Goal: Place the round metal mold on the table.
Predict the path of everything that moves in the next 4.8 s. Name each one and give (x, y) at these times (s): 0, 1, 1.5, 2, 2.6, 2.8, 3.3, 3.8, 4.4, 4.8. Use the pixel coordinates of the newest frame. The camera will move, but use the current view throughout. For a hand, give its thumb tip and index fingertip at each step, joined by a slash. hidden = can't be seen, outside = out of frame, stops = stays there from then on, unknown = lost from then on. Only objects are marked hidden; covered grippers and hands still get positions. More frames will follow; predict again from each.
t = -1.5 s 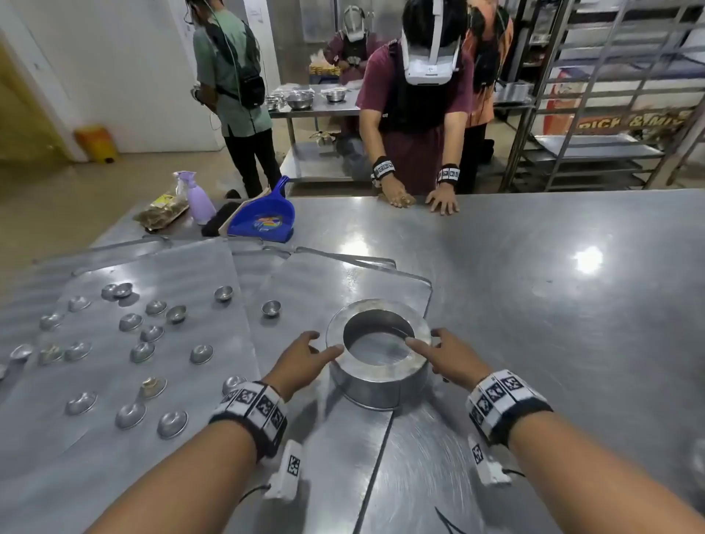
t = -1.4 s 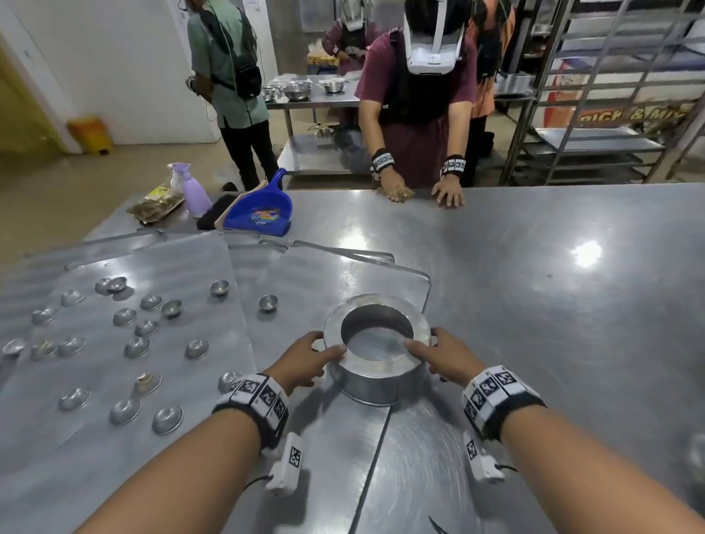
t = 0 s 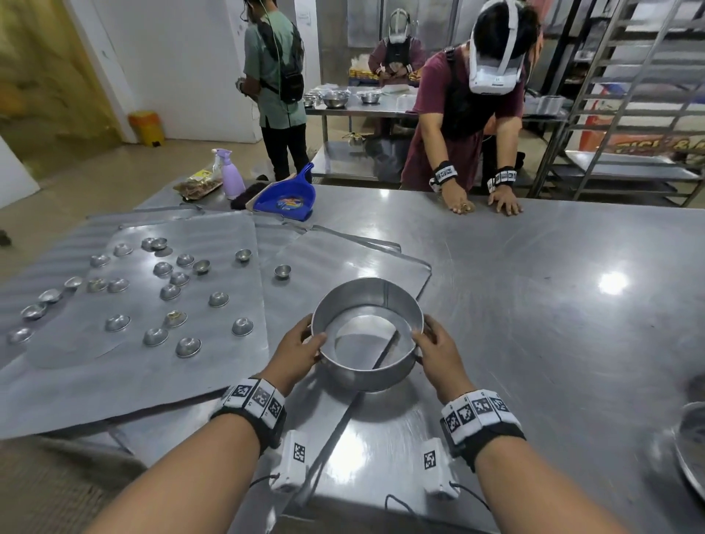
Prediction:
round metal mold ring: (367, 333) (345, 343) (357, 335) (375, 338) stops
flat round metal disc: (75, 334) (75, 334) (75, 334) (75, 334) (75, 334) (75, 334) (81, 334) (50, 334) outside (11, 319)
left hand: (324, 333)/(331, 317) (319, 333)/(308, 322) (309, 322)/(303, 316) (145, 323)/(146, 327) (4, 358)/outside (13, 348)/(5, 344) (40, 337)/(31, 331) (5, 349)/outside outside outside
right hand: (415, 331)/(412, 315) (390, 337)/(397, 321) (387, 324)/(400, 312) (202, 316)/(212, 311) (86, 332)/(104, 320) (90, 323)/(111, 310) (110, 315)/(116, 306) (109, 317)/(117, 311) (52, 301)/(50, 303) (85, 308)/(70, 306)

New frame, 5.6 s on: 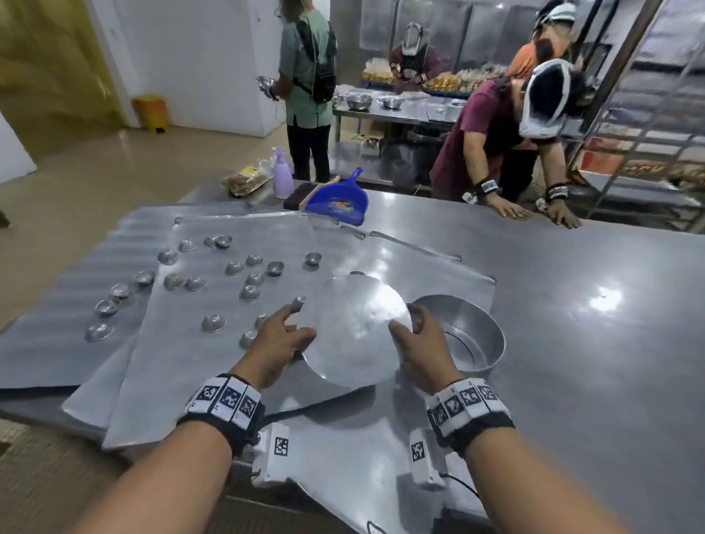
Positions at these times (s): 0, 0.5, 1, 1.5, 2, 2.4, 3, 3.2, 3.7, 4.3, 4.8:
round metal mold ring: (463, 336) (463, 336) (463, 336) (419, 357) (420, 354) (421, 352) (464, 347) (505, 354) (540, 381) (531, 376) (545, 382)
flat round metal disc: (355, 330) (444, 327) (435, 320) (430, 338) (432, 346) (431, 353) (469, 349) (508, 358) (541, 385) (526, 381) (555, 383)
left hand: (314, 333)/(308, 306) (425, 315)/(418, 294) (424, 302)/(419, 281) (423, 311)/(422, 298) (430, 312)/(430, 303) (420, 318)/(406, 303) (467, 339)/(457, 322) (507, 343)/(504, 322) (537, 373)/(541, 355) (519, 360)/(505, 353) (452, 347)/(451, 350)
right hand: (388, 321)/(399, 308) (502, 333)/(504, 318) (500, 322)/(499, 307) (490, 321)/(485, 313) (490, 321)/(484, 314) (493, 321)/(484, 312) (541, 338)/(538, 330) (590, 368)/(584, 345) (627, 399)/(624, 380) (614, 395)/(619, 380) (555, 337)/(550, 339)

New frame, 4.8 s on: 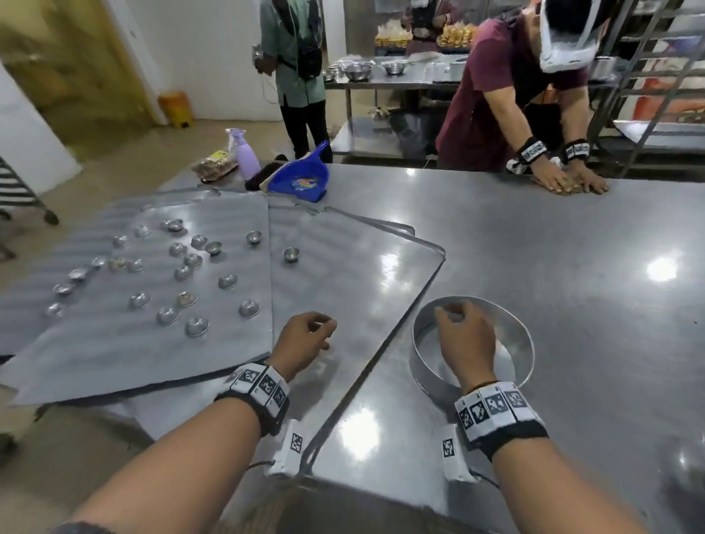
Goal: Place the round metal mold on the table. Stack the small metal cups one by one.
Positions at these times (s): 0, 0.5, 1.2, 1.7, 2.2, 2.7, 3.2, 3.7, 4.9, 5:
small metal cup: (196, 327) (196, 327) (195, 325) (189, 314) (166, 308) (159, 315) (146, 322) (141, 321) (138, 337) (137, 336)
small metal cup: (249, 308) (249, 308) (245, 309) (247, 314) (230, 314) (226, 319) (229, 321) (147, 315) hidden hidden
left hand: (333, 321)/(334, 324) (184, 339)/(188, 336) (193, 331)/(191, 328) (189, 321)/(190, 319) (160, 307)/(174, 298) (153, 317)/(161, 318) (142, 326)/(148, 328) (137, 316)/(145, 323) (134, 337)/(140, 338) (134, 336)/(140, 337)
right hand: (439, 308)/(441, 310) (261, 320)/(268, 315) (241, 320)/(250, 298) (243, 315)/(252, 295) (220, 326)/(232, 304) (213, 326)/(228, 321) (216, 329)/(230, 312) (130, 329)/(145, 305) (178, 337)/(183, 326) (176, 340)/(183, 328)

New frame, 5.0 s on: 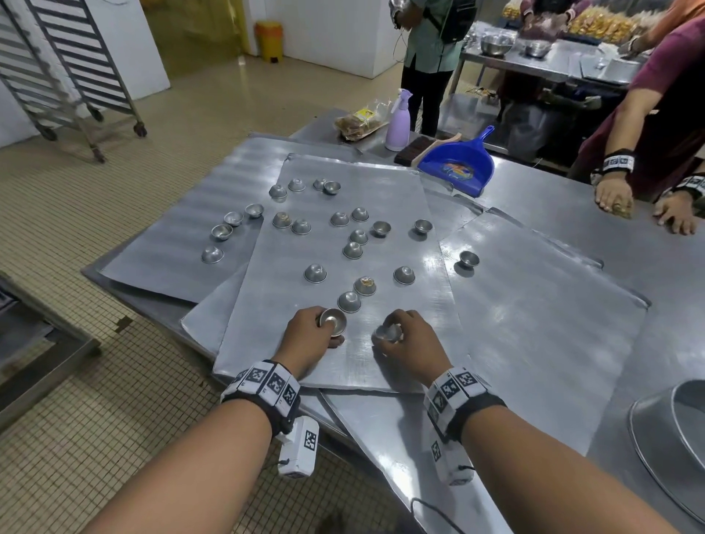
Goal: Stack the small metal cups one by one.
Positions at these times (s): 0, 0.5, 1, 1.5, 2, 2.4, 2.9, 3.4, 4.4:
small metal cup: (332, 322) (333, 322) (325, 320) (305, 319) (310, 320) (310, 320) (315, 323) (381, 320) (421, 306)
small metal cup: (388, 333) (394, 335) (364, 319) hidden hidden hidden hidden hidden hidden
small metal cup: (349, 301) (349, 301) (349, 301) (349, 301) (347, 304) (353, 311) (368, 327) (412, 320) hidden
left hand: (330, 322)/(337, 325) (331, 321)/(338, 324) (322, 320)/(331, 323) (304, 319)/(310, 321) (307, 322)/(312, 322) (306, 323)/(312, 323) (309, 324)/(316, 326) (381, 320)/(387, 326) (418, 308)/(423, 313)
right hand: (378, 341)/(385, 328) (384, 343)/(394, 320) (347, 328)/(360, 305) (327, 321)/(334, 300) (347, 307)/(348, 300) (348, 319)/(352, 301) (361, 334)/(365, 316) (396, 329)/(411, 303) (471, 269)/(477, 262)

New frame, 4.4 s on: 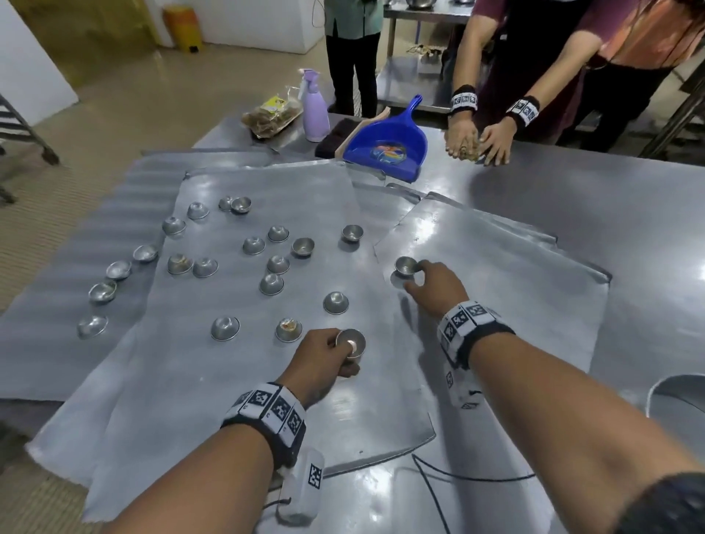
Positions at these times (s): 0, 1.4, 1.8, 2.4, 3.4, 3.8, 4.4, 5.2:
small metal cup: (350, 344) (338, 353) (307, 355) (283, 361) (283, 359) (281, 360) (279, 372) (243, 353)
small metal cup: (407, 266) (371, 355) (310, 356) hidden hidden hidden hidden hidden
small metal cup: (336, 302) (336, 302) (336, 302) (337, 299) (349, 337) (349, 354) (288, 358) hidden
left hand: (347, 347)/(354, 352) (337, 355)/(347, 358) (309, 357)/(315, 361) (279, 364)/(288, 362) (281, 361)/(288, 363) (281, 362)/(289, 364) (276, 364)/(281, 378) (241, 356)/(246, 359)
right hand: (406, 281)/(414, 269) (353, 370)/(367, 335) (291, 383)/(308, 335) (332, 307)/(336, 287) (335, 354)/(346, 323) (339, 371)/(343, 348) (264, 394)/(275, 350) (281, 336)/(291, 308)

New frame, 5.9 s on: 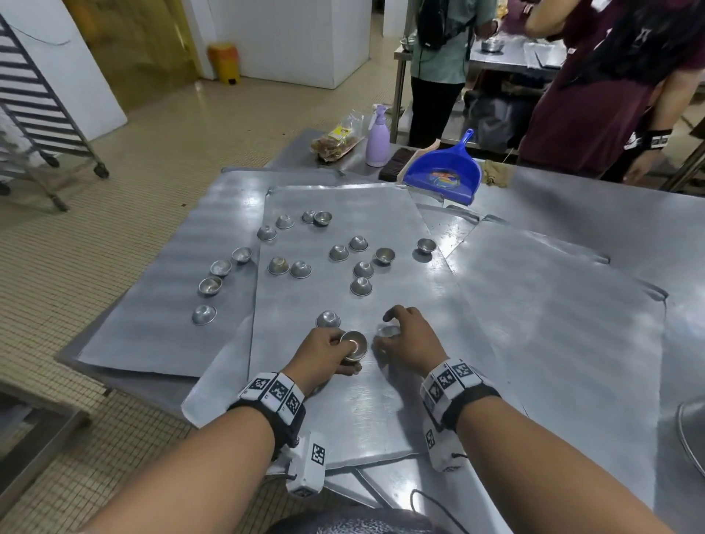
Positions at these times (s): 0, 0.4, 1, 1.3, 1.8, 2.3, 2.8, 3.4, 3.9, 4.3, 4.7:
small metal cup: (352, 346) (352, 345) (342, 331) (322, 328) (285, 339) (285, 342) (286, 341) (295, 335) (337, 313) (370, 314) (370, 306)
small metal cup: (388, 330) (392, 336) (381, 325) (337, 320) hidden hidden hidden hidden hidden hidden hidden
small metal cup: (327, 320) (327, 320) (327, 320) (330, 320) (335, 319) (330, 325) (342, 325) (351, 332) (362, 312) (378, 315) hidden
left hand: (351, 346)/(353, 348) (352, 346)/(351, 352) (339, 332)/(342, 332) (324, 317)/(327, 327) (285, 341)/(287, 342) (284, 342)/(287, 345) (284, 343)/(287, 346) (292, 339)/(296, 342) (341, 315)/(342, 323) (368, 319)/(367, 323) (368, 307)/(367, 315)
right hand: (380, 339)/(384, 320) (383, 341)/(391, 318) (367, 335)/(378, 323) (326, 333)/(335, 305) (319, 333)/(324, 317) (328, 325)/(330, 322) (333, 334)/(333, 320) (344, 342)/(348, 328) (339, 321)/(355, 301) (354, 325)/(374, 296) (422, 277)/(427, 271)

